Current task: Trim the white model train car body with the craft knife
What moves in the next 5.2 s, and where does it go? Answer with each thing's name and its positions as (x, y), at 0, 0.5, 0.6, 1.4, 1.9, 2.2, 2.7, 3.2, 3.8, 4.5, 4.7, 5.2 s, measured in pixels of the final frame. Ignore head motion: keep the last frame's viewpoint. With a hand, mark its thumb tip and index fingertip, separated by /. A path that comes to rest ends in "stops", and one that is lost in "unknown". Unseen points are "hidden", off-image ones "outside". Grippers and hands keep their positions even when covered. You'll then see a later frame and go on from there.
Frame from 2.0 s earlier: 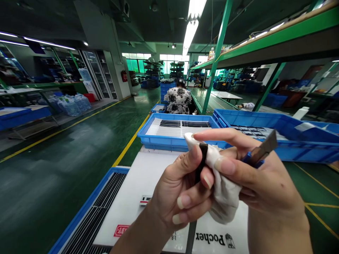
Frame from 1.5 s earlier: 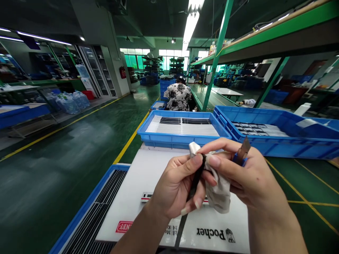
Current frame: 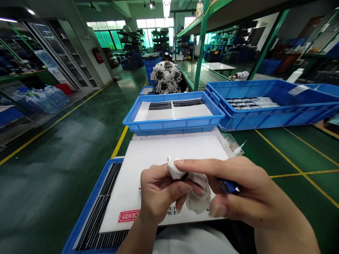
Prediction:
long thin black window strip: (185, 177) (183, 178) (183, 180) (177, 184) (175, 183) (178, 183) (181, 182) (181, 183) stops
white wiping cloth: (192, 185) (182, 171) (182, 172) (173, 173) (172, 171) (173, 171) (176, 170) (177, 171) stops
blue-handled craft knife: (227, 186) (215, 185) (212, 185) (202, 183) stops
left hand: (194, 183)/(195, 182) (193, 186)/(192, 180) (194, 191)/(192, 181) (185, 192)/(181, 189) (184, 188)/(183, 182) (182, 189)/(181, 183) (188, 189)/(186, 175) (187, 188)/(187, 181) (188, 188)/(184, 186) stops
right hand: (206, 210)/(179, 163) (193, 198)/(172, 163) (191, 195)/(171, 166) (181, 193)/(164, 167) (179, 194)/(164, 169) (180, 193)/(166, 171) (182, 193)/(168, 166) (184, 191)/(168, 168) stops

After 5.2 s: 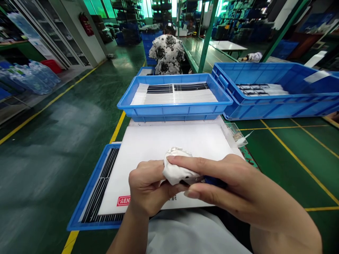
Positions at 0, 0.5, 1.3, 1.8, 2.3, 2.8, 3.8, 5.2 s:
long thin black window strip: (184, 183) (183, 183) (183, 184) (184, 184) (183, 185) (181, 187) (179, 186) (176, 187)
white wiping cloth: (178, 168) (178, 168) (178, 169) (178, 169) (178, 170) (176, 171) (174, 171) (170, 172)
blue-handled craft knife: (211, 181) (211, 181) (211, 182) (211, 182) (211, 183) (209, 184) (205, 184) (202, 184)
left hand: (191, 190)/(184, 185) (191, 188)/(188, 182) (193, 192)/(181, 189) (192, 192)/(182, 189) (190, 192)/(184, 188) (189, 192)/(180, 190) (185, 192)/(173, 192) (178, 195)/(169, 194)
right hand: (187, 191)/(168, 163) (187, 191)/(167, 165) (186, 195)/(166, 167) (187, 195)/(167, 167) (186, 198)/(166, 168) (184, 194)/(164, 169) (181, 195)/(162, 169) (177, 192)/(158, 169)

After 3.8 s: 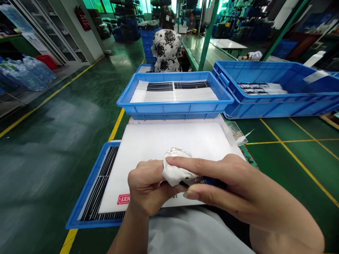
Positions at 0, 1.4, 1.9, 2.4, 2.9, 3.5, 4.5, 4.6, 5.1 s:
long thin black window strip: (183, 184) (180, 185) (180, 186) (180, 188) (179, 187) (172, 156) hidden hidden hidden
white wiping cloth: (178, 169) (175, 169) (174, 170) (174, 171) (172, 171) (183, 162) hidden hidden hidden
blue-handled craft knife: (211, 181) (208, 181) (208, 183) (210, 185) (207, 184) (221, 183) hidden hidden hidden
left hand: (191, 190)/(177, 189) (184, 193)/(173, 192) (187, 196)/(175, 190) (187, 200)/(177, 192) (188, 195)/(172, 194) (182, 163)/(183, 162) (200, 130)/(227, 150) unknown
right hand: (186, 193)/(166, 167) (183, 190)/(162, 166) (181, 196)/(161, 167) (183, 197)/(161, 169) (181, 194)/(160, 168) (198, 153)/(167, 127) unknown

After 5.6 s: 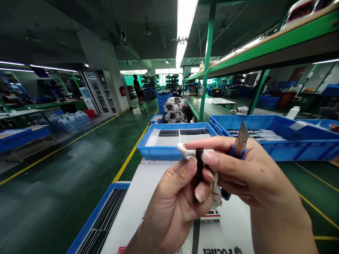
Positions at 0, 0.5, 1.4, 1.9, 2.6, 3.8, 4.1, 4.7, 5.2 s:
long thin black window strip: (198, 205) (198, 210) (191, 199) (192, 195) (180, 207) (174, 213) (181, 208) (193, 204) (192, 207)
white wiping cloth: (213, 178) (214, 179) (213, 176) (212, 176) (201, 182) (210, 193) stops
blue-handled craft knife: (237, 155) (242, 158) (231, 150) (231, 147) (216, 168) (209, 229) (212, 217) (230, 212) (229, 212)
white model train car body with red stripe: (207, 215) (207, 215) (207, 215) (207, 215) (207, 215) (175, 201) (181, 201) (195, 201) (193, 204)
left hand: (196, 157)/(211, 173) (198, 159)/(212, 175) (193, 156)/(203, 170) (193, 153)/(204, 170) (182, 168)/(188, 174) (156, 210)/(163, 198) (163, 208)/(172, 201) (166, 203)/(178, 198) (167, 207)/(177, 199)
right hand: (201, 153)/(187, 147) (205, 155)/(188, 149) (196, 150)/(181, 144) (197, 149)/(182, 143) (196, 167)/(205, 174) (206, 224)/(200, 230) (206, 214)/(200, 215) (216, 201)/(213, 205) (213, 202)/(214, 207)

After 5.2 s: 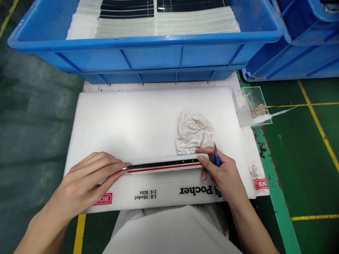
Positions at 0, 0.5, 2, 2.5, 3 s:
long thin black window strip: (164, 164) (151, 167) (150, 175) (137, 180) (124, 179)
white model train car body with red stripe: (164, 167) (150, 168) (136, 183) (110, 194) (116, 184)
left hand: (122, 168)/(134, 164) (201, 202)/(202, 166) (135, 196)/(111, 177) (127, 198)/(112, 178) (124, 202)/(117, 178)

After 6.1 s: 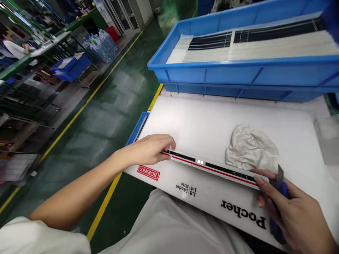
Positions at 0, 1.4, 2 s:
long thin black window strip: (209, 165) (211, 149) (118, 172)
blue-handled craft knife: (280, 198) (247, 186) (162, 204)
white model train car body with red stripe: (208, 167) (192, 156) (192, 156)
left hand: (170, 157)/(173, 152) (122, 163)/(133, 136) (91, 228)/(107, 206)
right hand: (255, 176)/(255, 170) (208, 187)/(218, 181) (146, 216)/(155, 194)

